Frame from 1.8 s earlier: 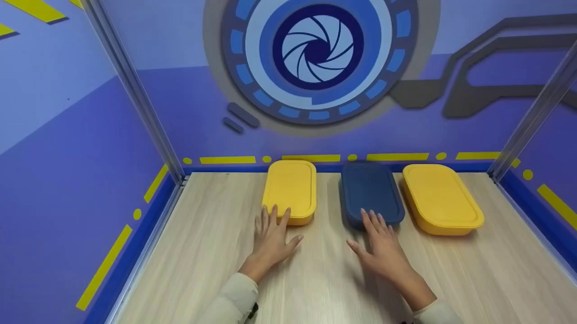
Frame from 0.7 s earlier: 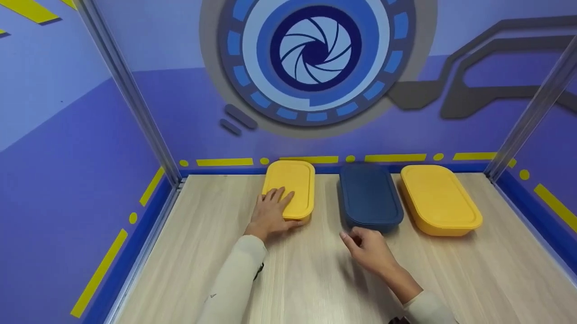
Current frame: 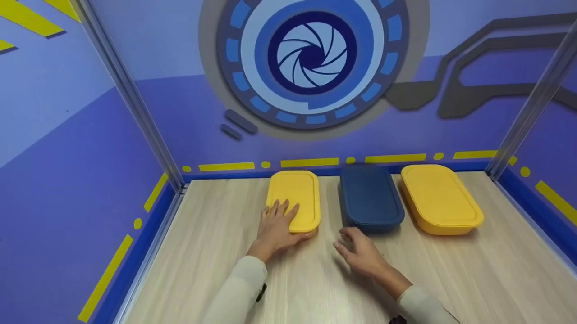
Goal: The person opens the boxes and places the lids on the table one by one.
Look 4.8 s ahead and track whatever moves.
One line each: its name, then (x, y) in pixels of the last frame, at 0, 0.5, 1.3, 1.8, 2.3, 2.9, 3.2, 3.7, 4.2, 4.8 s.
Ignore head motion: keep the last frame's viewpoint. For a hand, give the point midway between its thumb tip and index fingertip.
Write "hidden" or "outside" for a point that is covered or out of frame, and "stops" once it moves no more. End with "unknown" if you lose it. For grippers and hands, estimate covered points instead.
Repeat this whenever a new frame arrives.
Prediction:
yellow box lid: (293, 200) (299, 213) (300, 217) stops
yellow box base: (293, 209) (299, 222) stops
left hand: (307, 221) (313, 238) (322, 241) stops
right hand: (339, 239) (328, 240) (324, 245) stops

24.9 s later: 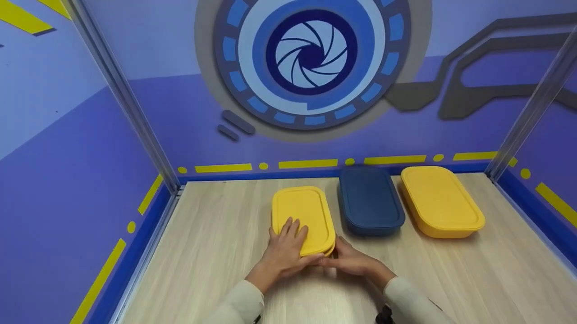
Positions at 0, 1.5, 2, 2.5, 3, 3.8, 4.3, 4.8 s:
yellow box lid: (302, 220) (301, 217) (301, 213) (292, 206) (280, 199) (257, 204) (247, 206) (233, 211)
left hand: (318, 243) (314, 240) (314, 235) (304, 235) (283, 225) (254, 221) (237, 223) (228, 230)

